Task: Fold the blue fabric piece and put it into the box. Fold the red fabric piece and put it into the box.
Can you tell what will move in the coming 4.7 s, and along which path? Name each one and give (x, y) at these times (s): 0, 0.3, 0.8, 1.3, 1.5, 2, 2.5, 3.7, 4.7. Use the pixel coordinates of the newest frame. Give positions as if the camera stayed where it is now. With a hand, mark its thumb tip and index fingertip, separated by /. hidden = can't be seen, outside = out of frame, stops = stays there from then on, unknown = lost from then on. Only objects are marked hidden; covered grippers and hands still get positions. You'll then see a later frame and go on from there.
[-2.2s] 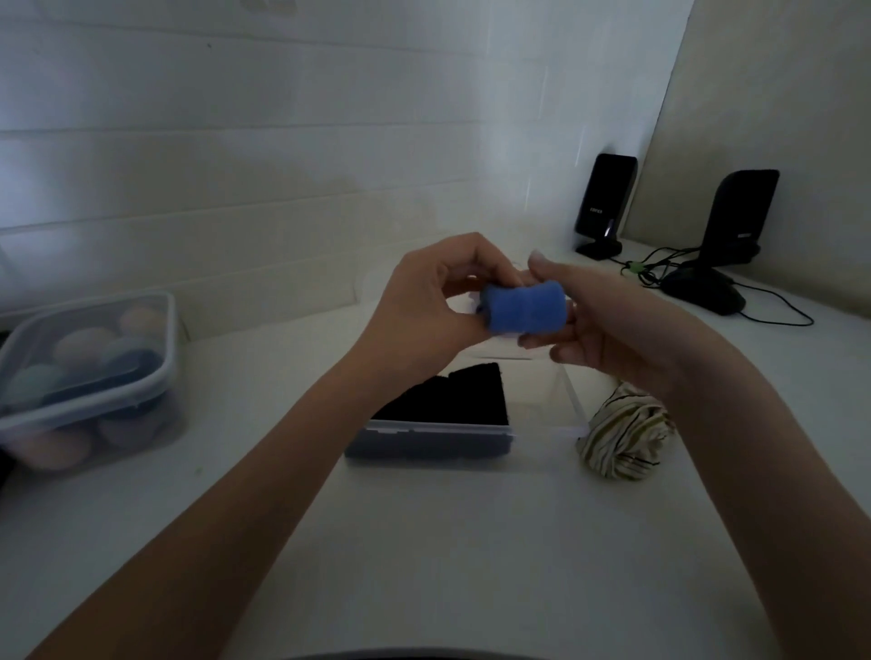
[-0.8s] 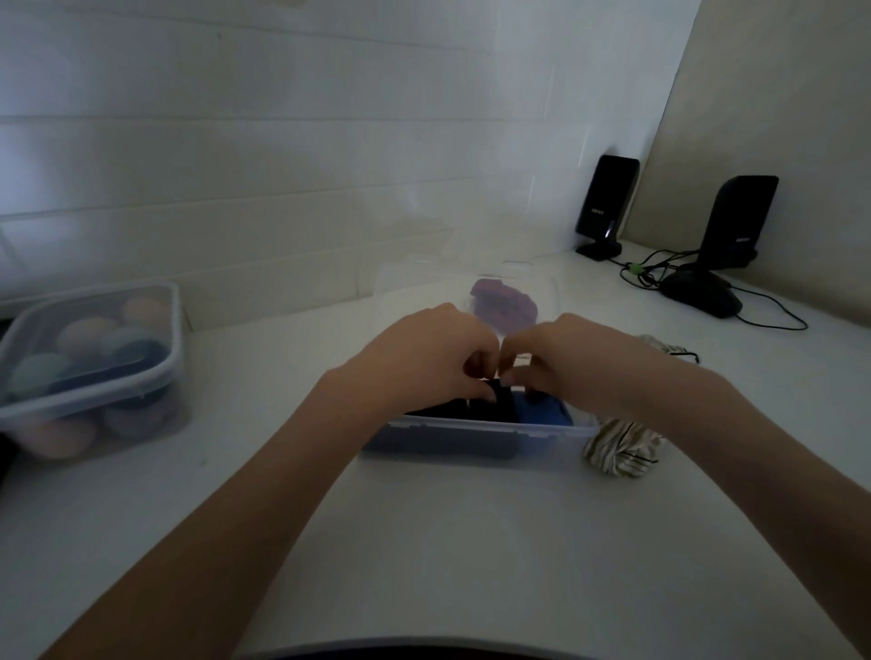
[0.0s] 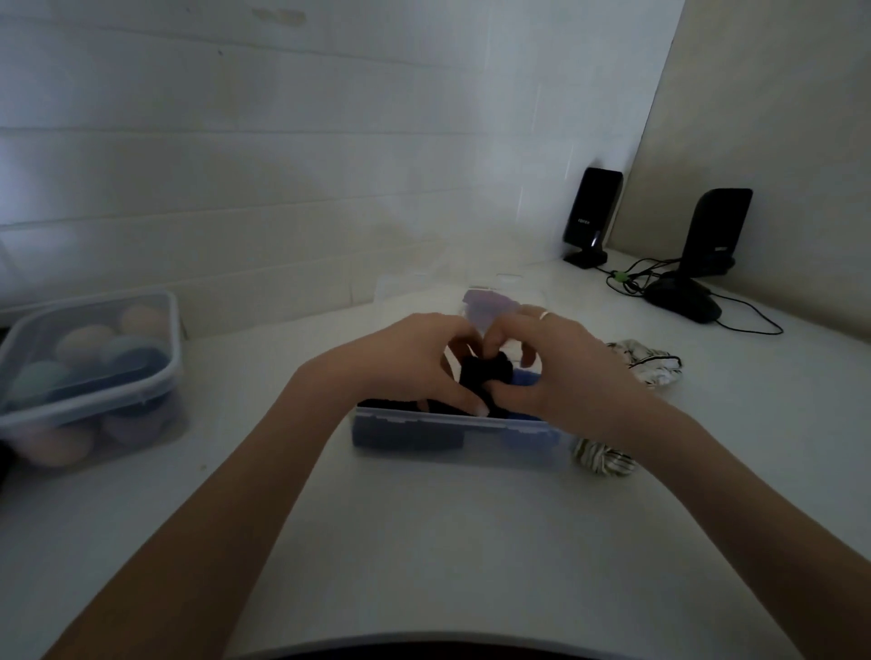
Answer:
blue fabric band: (528, 426) (528, 426) (528, 426) (534, 415) (497, 396) stops
small black fabric band: (486, 376) (481, 377) (483, 405) (492, 405) (485, 404) (477, 407) (479, 409) (449, 406) (449, 406)
clear plastic box with hinged lid: (463, 425) (463, 425) (463, 425) (463, 425) (463, 425) (463, 425) (463, 425) (432, 420) (428, 414)
left hand: (490, 412)/(488, 360) (479, 405)/(470, 366) (453, 384)/(479, 407) (498, 406)/(494, 400) (489, 418)/(486, 407) (432, 390)/(442, 376) (412, 412)/(435, 392) (311, 321)/(316, 318) (326, 321)/(331, 315)
right hand: (483, 386)/(484, 360) (488, 398)/(486, 360) (496, 422)/(478, 421) (520, 418)/(504, 389) (497, 394)/(486, 369) (476, 424)/(463, 394) (470, 450)/(466, 398) (527, 323)/(522, 326) (532, 324)/(518, 295)

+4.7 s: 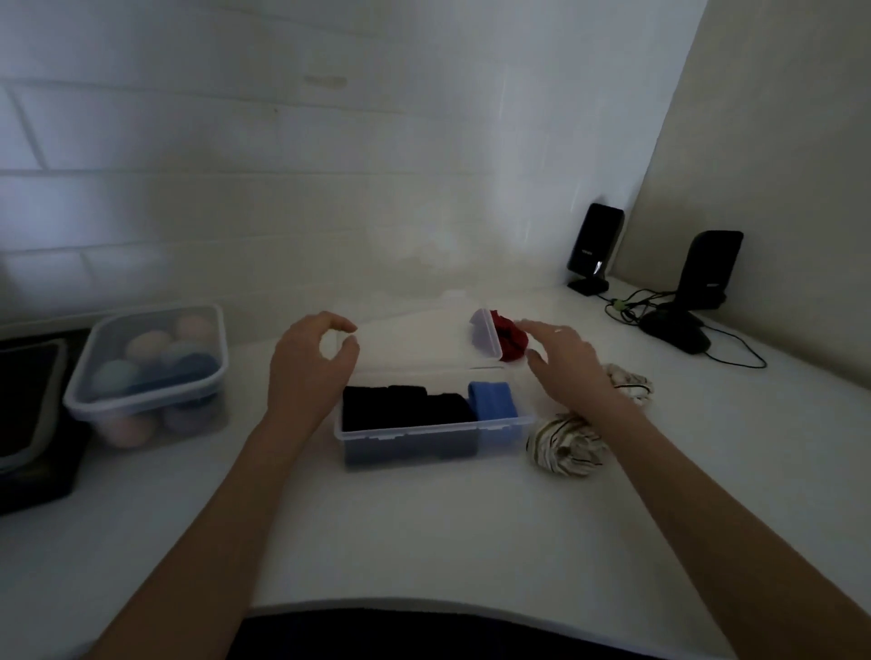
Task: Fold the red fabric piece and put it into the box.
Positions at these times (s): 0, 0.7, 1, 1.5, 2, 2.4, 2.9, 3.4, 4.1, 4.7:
red fabric scrunchie: (502, 335) (423, 298) (381, 291) (387, 271) (383, 292) (376, 388) (389, 408) (398, 412) (385, 402) (401, 408)
left hand: (349, 338)/(354, 333) (444, 289)/(436, 299) (349, 255)/(355, 256) (390, 272)/(393, 271) (369, 309)/(382, 284) (369, 392)/(379, 381) (378, 394)/(366, 403) (363, 396)/(364, 405) (343, 391)/(380, 359) (392, 420)/(393, 409)
right hand: (530, 348)/(519, 321) (419, 242)/(415, 246) (401, 257)/(401, 261) (389, 269)/(388, 228) (406, 306)/(383, 285) (385, 400)/(358, 375) (381, 422)/(375, 395) (390, 429)/(381, 394) (515, 342)/(488, 347) (540, 437)/(542, 392)

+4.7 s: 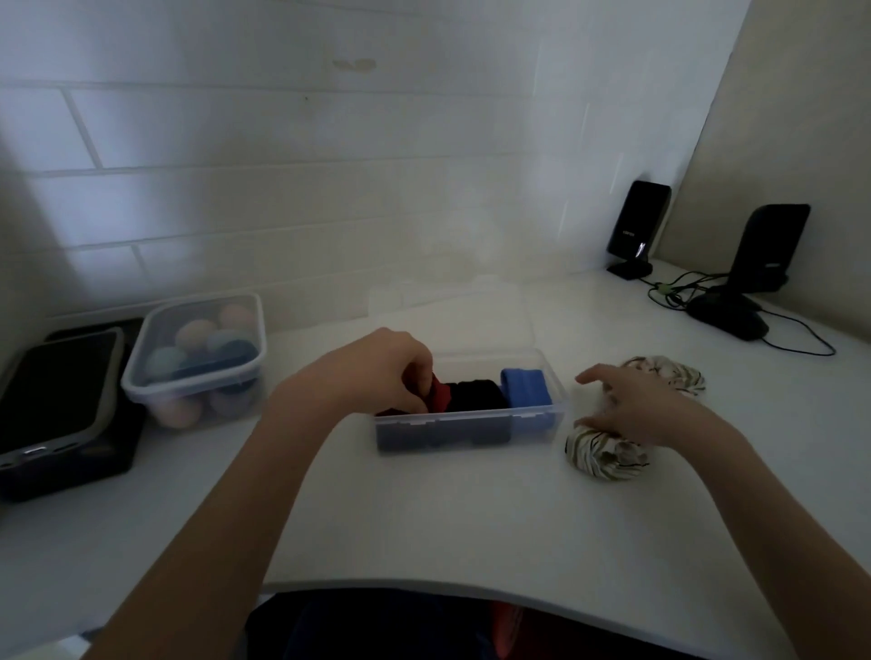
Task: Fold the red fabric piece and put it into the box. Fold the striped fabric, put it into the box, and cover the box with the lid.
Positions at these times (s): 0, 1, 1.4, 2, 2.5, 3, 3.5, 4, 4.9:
striped fabric headband: (623, 433) (511, 337) (496, 278) (507, 285) (489, 323) (504, 319) (499, 372) (499, 397) (499, 405)
left hand: (423, 406)/(425, 394) (483, 229)/(488, 251) (425, 183)/(445, 190) (468, 319)/(496, 307) (467, 317)/(484, 312) (460, 351)/(481, 301) (465, 398)/(482, 351) (467, 412)/(482, 367) (464, 416)/(483, 387)
right hand: (576, 425)/(579, 379) (559, 253)/(507, 325) (533, 269)/(526, 286) (531, 263)/(531, 281) (505, 298)/(482, 293) (538, 310)/(531, 301) (522, 382)/(507, 353) (518, 394)/(527, 379) (518, 395)/(497, 384)

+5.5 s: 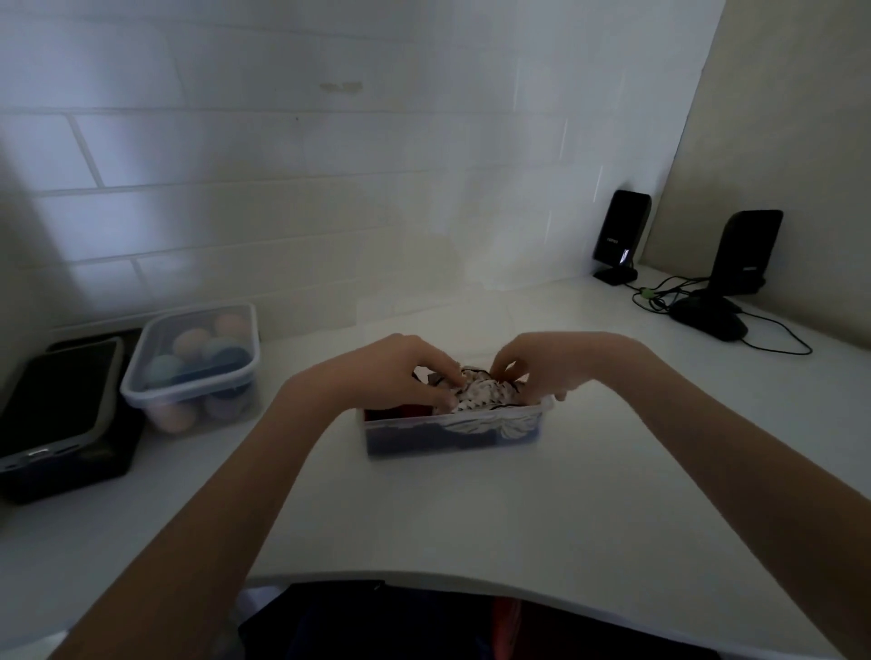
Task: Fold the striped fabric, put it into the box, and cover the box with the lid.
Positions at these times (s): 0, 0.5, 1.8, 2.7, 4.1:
red fabric scrunchie: (400, 410) (400, 410) (400, 410) hidden (285, 315)
striped fabric headband: (487, 401) (476, 401) (460, 396) (460, 396) (331, 302)
clear plastic box with hinged lid: (453, 420) (453, 420) (449, 407) (443, 408) (327, 328)
left hand: (459, 398)/(469, 381) (450, 413)/(461, 378) (331, 329)/(381, 359) (414, 416)/(407, 376) (361, 351)/(332, 307)
right hand: (517, 396)/(492, 384) (478, 406)/(464, 372) (555, 310)/(512, 350) (475, 397)/(473, 346) (372, 332)/(344, 301)

